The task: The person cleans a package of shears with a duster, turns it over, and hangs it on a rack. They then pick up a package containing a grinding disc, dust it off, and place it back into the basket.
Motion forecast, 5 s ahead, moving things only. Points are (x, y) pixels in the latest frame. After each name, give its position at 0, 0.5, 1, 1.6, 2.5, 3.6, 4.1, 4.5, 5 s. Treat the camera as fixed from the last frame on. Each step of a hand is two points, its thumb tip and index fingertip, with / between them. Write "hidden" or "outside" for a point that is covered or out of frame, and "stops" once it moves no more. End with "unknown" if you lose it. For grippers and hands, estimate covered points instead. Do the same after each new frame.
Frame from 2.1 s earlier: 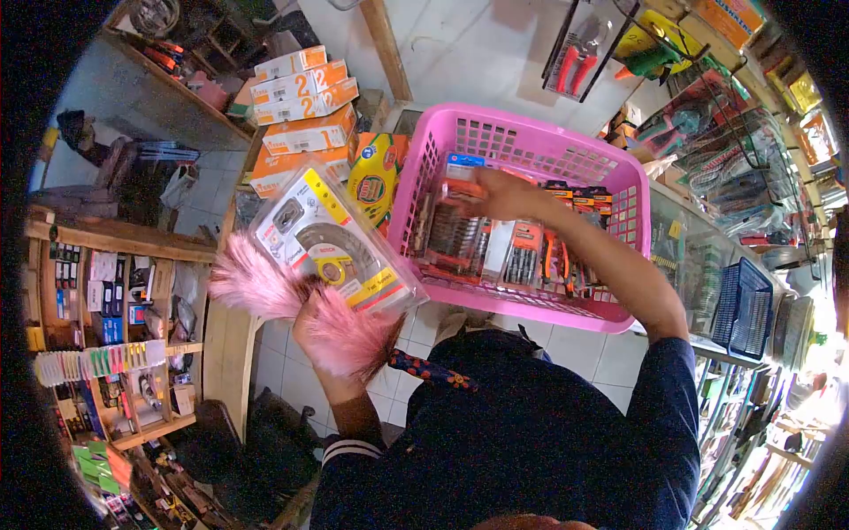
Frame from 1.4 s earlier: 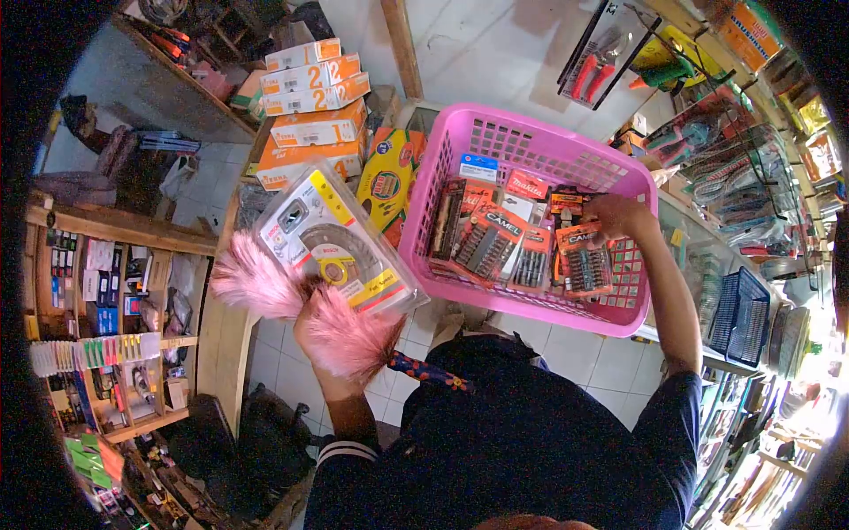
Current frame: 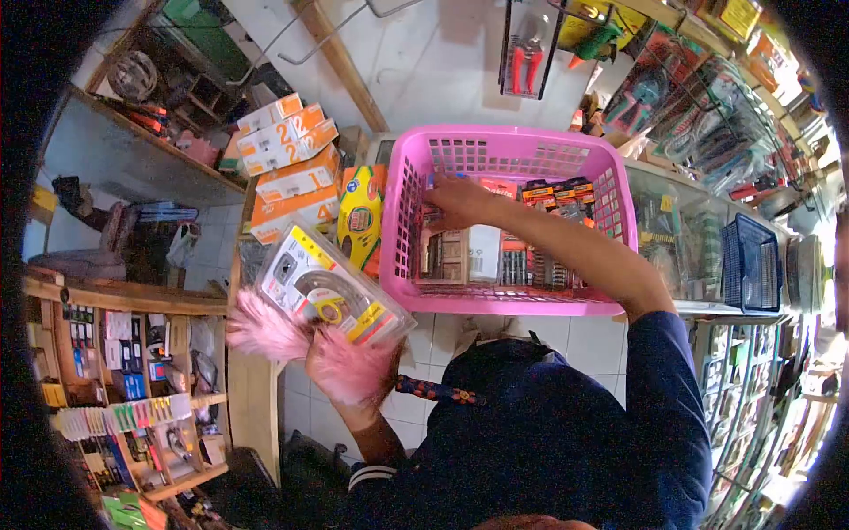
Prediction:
pink feather duster: (326, 355) (327, 358) (327, 350) (330, 358) (445, 277) (498, 285) (486, 286) (468, 277) (447, 272)
grinding disc package: (332, 291) (329, 294) (332, 288) (335, 294) (458, 203) (496, 199) (478, 218) (434, 243) (372, 269)
narrow dark tool blister pack: (432, 228) (449, 197) (591, 233) (588, 227) (585, 219) stops
left hand: (338, 340)/(318, 321) (346, 344)/(310, 327) (331, 338)/(318, 320) (349, 336)/(329, 326) (426, 246)/(452, 247) (436, 241)/(456, 218) (404, 295)/(425, 258) (385, 302)/(410, 263) (348, 315)/(366, 270)
right hand: (432, 226)/(428, 203) (466, 176)/(457, 162) (585, 198)/(575, 189) (495, 216)/(488, 199) (512, 369)/(497, 333) (577, 362)/(574, 336) (565, 359)/(563, 335) (557, 352)/(555, 332) (530, 350)/(524, 337)

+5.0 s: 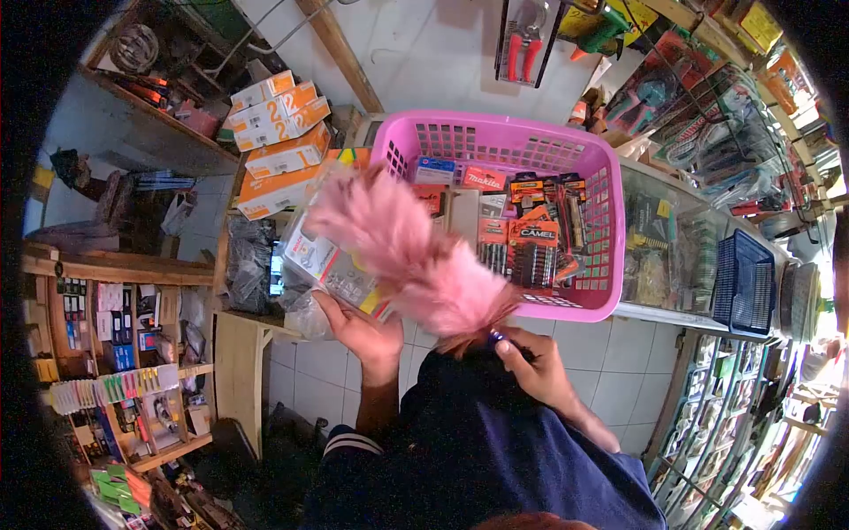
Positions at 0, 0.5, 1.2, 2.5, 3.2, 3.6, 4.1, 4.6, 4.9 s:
pink feather duster: (418, 265) (417, 255) (489, 166) (400, 299) (436, 269) (469, 223) (467, 226) (504, 200) (490, 229)
grinding disc package: (342, 258) (341, 262) (487, 293) (353, 275) (396, 235) (403, 250) (417, 251) (427, 252) (427, 254)
left hand: (316, 303)/(336, 259) (322, 296)/(347, 254) (425, 293)/(415, 255) (314, 265)/(389, 223) (368, 229)/(427, 191) (351, 248)/(417, 198) (354, 246)/(423, 207) (360, 247)/(430, 214) (365, 246)/(434, 216)
right hand: (496, 353)/(492, 338) (492, 351)/(493, 332) (538, 345)/(540, 303) (511, 355)/(504, 331) (543, 339)/(539, 310) (549, 331)/(549, 303) (552, 327)/(553, 294) (598, 296)/(600, 265) (604, 284)/(601, 255)

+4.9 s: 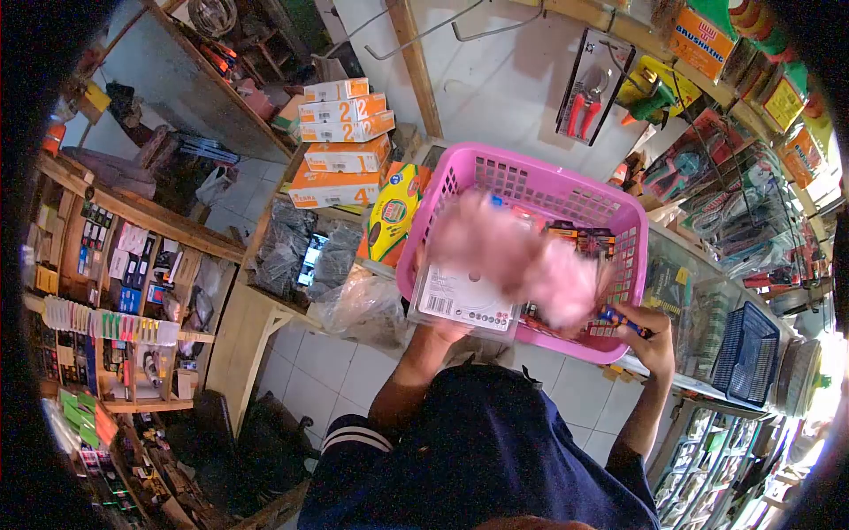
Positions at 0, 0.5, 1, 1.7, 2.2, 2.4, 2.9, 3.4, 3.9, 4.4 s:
pink feather duster: (528, 262) (515, 271) (535, 244) (513, 313) (531, 306) (565, 264) (578, 263) (566, 285) (545, 317) (513, 318)
grinding disc package: (471, 272) (471, 273) (471, 270) (482, 251) (467, 256) (467, 264) (470, 265) (473, 266) (475, 260) (487, 253)
left hand: (417, 252)/(483, 240) (440, 254)/(490, 237) (426, 249)/(479, 235) (415, 252)/(468, 242) (414, 248)/(477, 231) (412, 248)/(481, 233) (409, 251)/(477, 236) (411, 252)/(485, 240) (416, 254)/(483, 244) (427, 259)/(480, 246)
right hand: (618, 327)/(620, 301) (611, 329)/(610, 303) (621, 325)/(624, 300) (625, 336)/(624, 314) (638, 341)/(637, 321) (644, 344)/(644, 325) (647, 351)/(647, 336) (648, 351)/(647, 333) (645, 350)/(643, 335) (623, 350)/(623, 329)

